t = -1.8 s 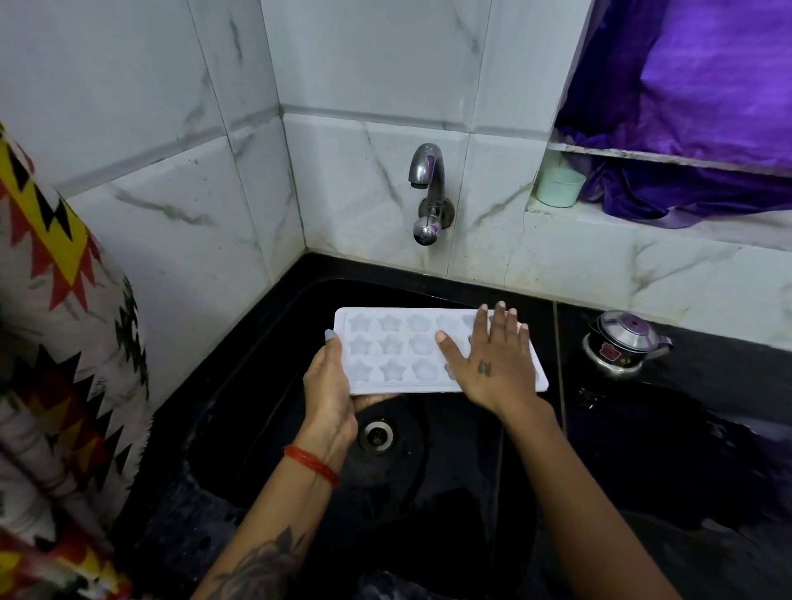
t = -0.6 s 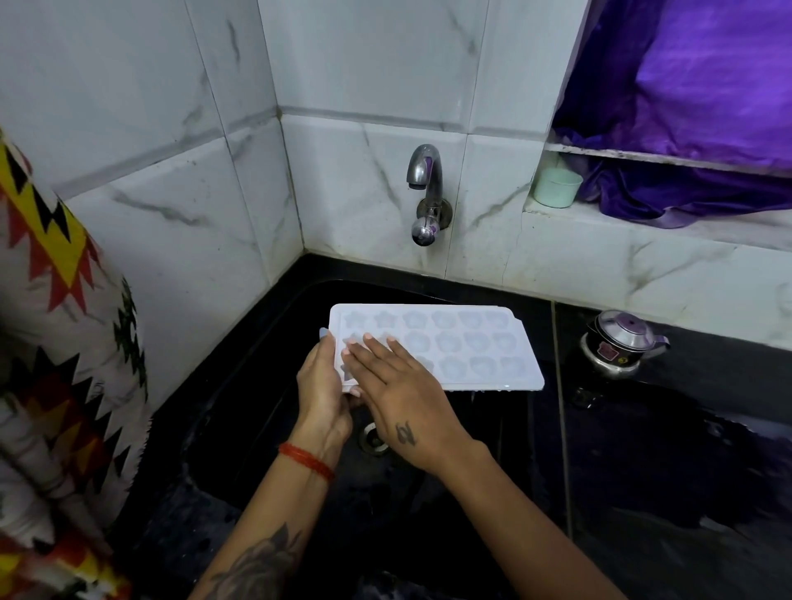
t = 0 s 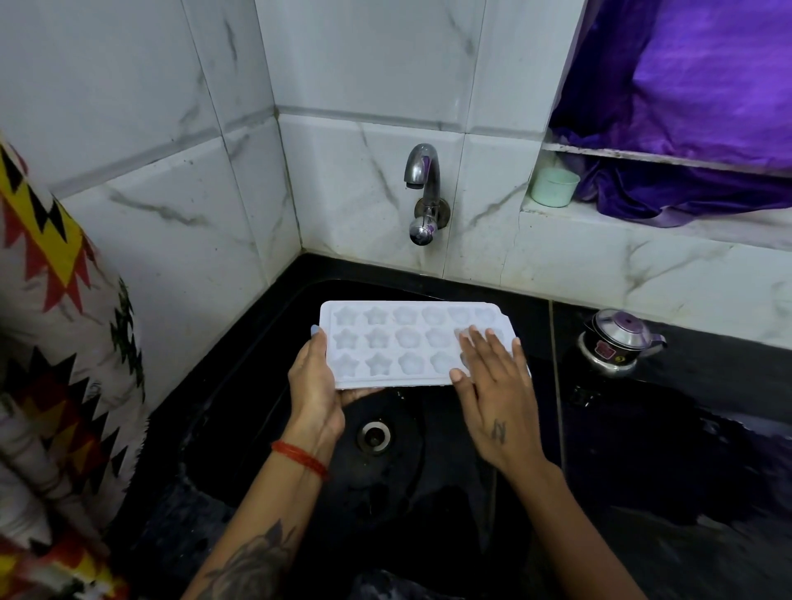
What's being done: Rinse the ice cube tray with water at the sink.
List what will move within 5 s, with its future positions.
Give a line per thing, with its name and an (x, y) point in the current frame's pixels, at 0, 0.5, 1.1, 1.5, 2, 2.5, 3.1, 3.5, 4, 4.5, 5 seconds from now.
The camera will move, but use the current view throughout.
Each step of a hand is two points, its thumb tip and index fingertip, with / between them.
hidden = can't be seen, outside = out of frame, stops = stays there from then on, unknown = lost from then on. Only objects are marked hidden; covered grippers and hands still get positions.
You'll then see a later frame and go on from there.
white ice cube tray: (423, 344) (428, 343) (434, 351) (428, 351) (414, 347) (409, 350) (412, 351) (420, 345) (414, 331) stops
left hand: (322, 323)/(345, 325) (327, 322)/(350, 326) (333, 329)/(355, 330) (328, 330)/(349, 330) (313, 325)/(337, 328) (313, 328)/(337, 332) (313, 344)/(338, 349) (344, 380)/(350, 380) (343, 386)/(338, 353) (338, 374)/(337, 345) (339, 371)/(336, 340)
right hand: (456, 363)/(461, 332) (453, 328)/(484, 297) (352, 339)/(377, 297) (340, 359)/(332, 321) (392, 387)/(381, 347) (477, 365)/(490, 324) (494, 348)/(490, 338) (492, 333)/(496, 323) (484, 325)/(489, 311) (486, 327)/(489, 306) (489, 332)/(490, 306)

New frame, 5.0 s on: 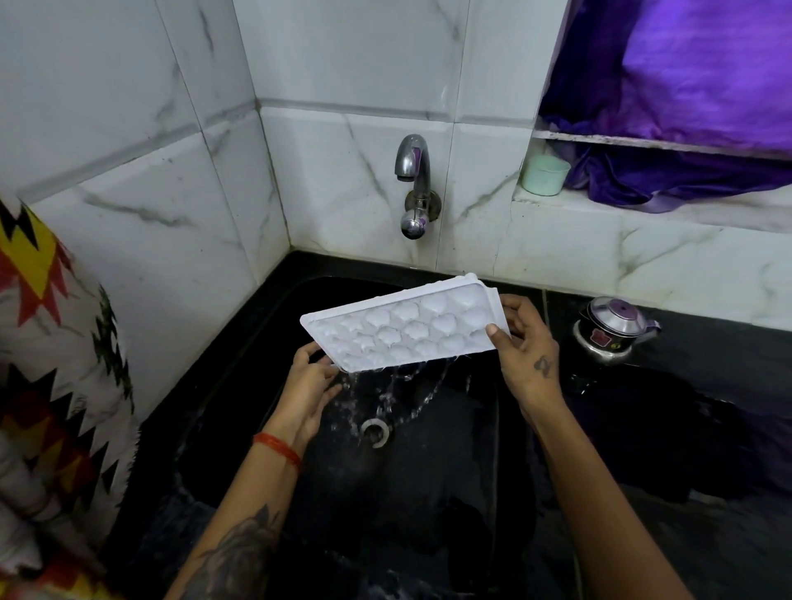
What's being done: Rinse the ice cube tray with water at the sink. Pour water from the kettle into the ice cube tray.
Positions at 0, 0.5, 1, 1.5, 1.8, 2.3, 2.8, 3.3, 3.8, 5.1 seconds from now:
white ice cube tray: (407, 324) (395, 326) (381, 319) (382, 318) (416, 348) (557, 435) (693, 506) (700, 520) stops
small steel kettle: (610, 329) (610, 329) (610, 329) (610, 329) (610, 329) (610, 329) (610, 329) (610, 329) (610, 329) (685, 383)
left hand: (335, 371)/(331, 340) (326, 370)/(325, 335) (315, 363)/(312, 329) (319, 364)/(304, 314) (357, 378)/(342, 340) (466, 425)/(459, 410) (591, 486)/(575, 462) (593, 468)/(553, 442) (627, 368)/(571, 332) (711, 411)/(677, 368)
right hand: (487, 326)/(488, 300) (482, 330)/(479, 306) (470, 330)/(472, 311) (474, 333)/(473, 317) (496, 359)/(499, 339) (640, 445)/(637, 433) (791, 527)/(784, 517) outside (728, 371)/(739, 362) (716, 368)/(736, 389)

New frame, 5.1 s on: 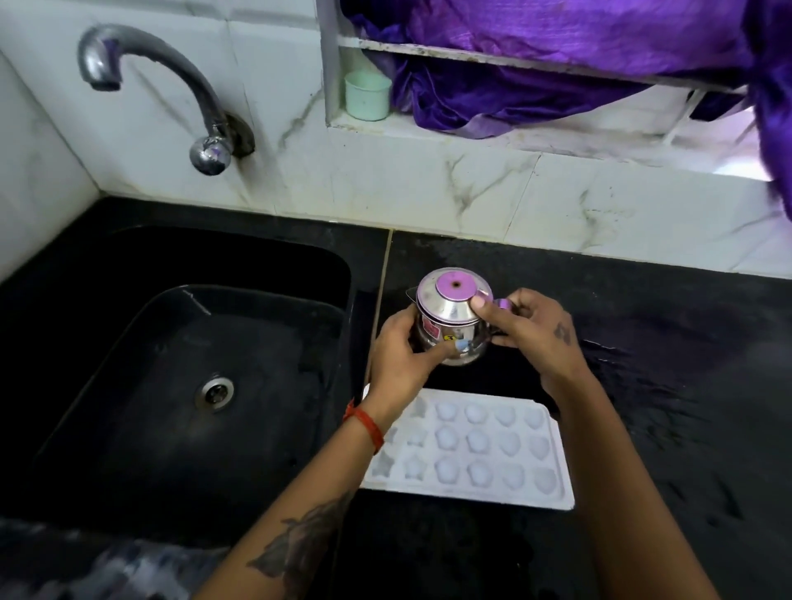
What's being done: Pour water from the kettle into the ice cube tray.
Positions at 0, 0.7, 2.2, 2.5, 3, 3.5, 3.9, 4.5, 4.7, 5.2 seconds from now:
small steel kettle: (453, 315) (468, 407) (497, 414) (499, 413) (519, 418) (530, 419) (543, 422) (572, 425) (573, 423) (593, 426)
left hand: (469, 341)/(449, 301) (476, 437)/(461, 414) (512, 446)/(494, 423) (504, 438)/(483, 413) (523, 446)/(506, 423) (536, 447)/(523, 428) (549, 448)/(527, 422) (574, 454)/(564, 438) (578, 453)/(560, 435) (602, 457)/(570, 431)
right hand: (472, 298)/(495, 318) (468, 391)/(511, 406) (493, 393)/(536, 409) (506, 397)/(541, 419) (528, 402)/(562, 421) (533, 401)/(570, 419) (558, 412)/(582, 428) (576, 405)/(611, 424) (586, 412)/(614, 429) (609, 412)/(637, 433)

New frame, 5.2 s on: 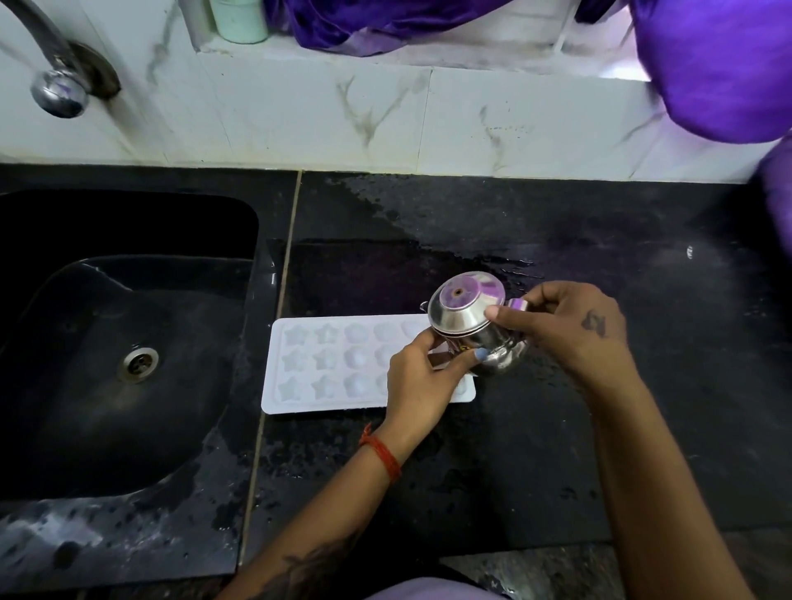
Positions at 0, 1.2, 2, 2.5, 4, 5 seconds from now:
small steel kettle: (476, 320) (508, 323) (518, 325) (481, 324) (367, 341) (394, 341)
left hand: (486, 346)/(464, 331) (523, 350)/(497, 340) (535, 354)/(505, 343) (488, 352)/(468, 338) (382, 368)/(363, 348) (409, 368)/(394, 352)
right hand: (482, 301)/(510, 317) (517, 305)/(543, 320) (527, 309)/(551, 322) (490, 308)/(519, 323) (364, 328)/(395, 335) (389, 323)/(419, 329)

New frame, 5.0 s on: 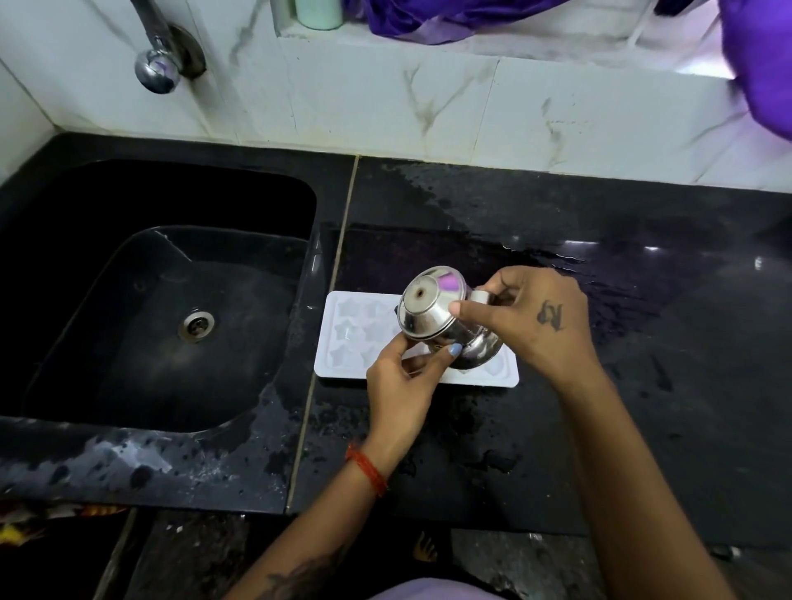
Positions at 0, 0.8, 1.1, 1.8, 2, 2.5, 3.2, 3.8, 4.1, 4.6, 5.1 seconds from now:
small steel kettle: (448, 317) (473, 325) (474, 326) (496, 325) (503, 329) (506, 330) (526, 330) (539, 336) (541, 336) (553, 334) (569, 341)
left hand: (459, 345)/(446, 329) (489, 352)/(471, 338) (491, 355)/(471, 339) (505, 356)/(486, 336) (517, 358)/(491, 341) (511, 362)/(496, 344) (537, 361)/(510, 343) (542, 369)/(524, 353) (545, 367)/(529, 352) (558, 365)/(537, 345) (569, 373)/(554, 357)
right hand: (447, 297)/(475, 306) (474, 302)/(502, 315) (475, 304)/(501, 313) (506, 306)/(531, 319) (509, 309)/(536, 324) (508, 311)/(534, 321) (535, 316)/(559, 329) (545, 316)/(578, 331) (548, 318)/(581, 333) (566, 322)/(592, 337) (579, 322)/(610, 341)

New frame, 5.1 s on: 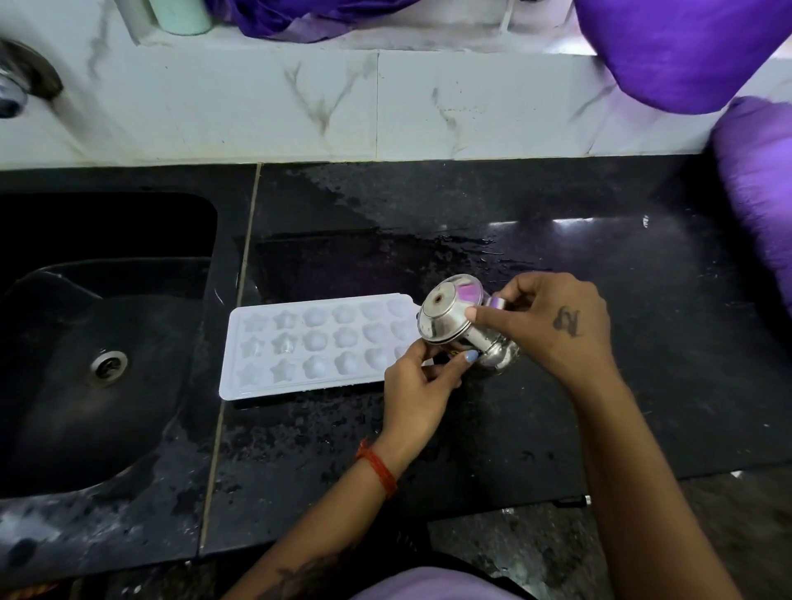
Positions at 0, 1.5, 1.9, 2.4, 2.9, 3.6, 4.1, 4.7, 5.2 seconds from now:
small steel kettle: (464, 320) (364, 336) (299, 353) (296, 349) (327, 348) (338, 355) (342, 354) (363, 361) (367, 361)
left hand: (472, 352)/(458, 339) (380, 362)/(364, 352) (321, 379)/(314, 372) (322, 372)/(310, 371) (349, 373)/(334, 364) (359, 383)/(345, 374) (357, 383)/(343, 369) (377, 395)/(370, 384) (386, 391)/(374, 382)
right hand: (464, 302)/(495, 315) (359, 319)/(390, 323) (281, 339)/(317, 335) (277, 335)/(315, 334) (315, 334)/(352, 335) (319, 340)/(354, 345) (333, 348)/(360, 341) (347, 344)/(379, 345) (355, 345)/(386, 347)

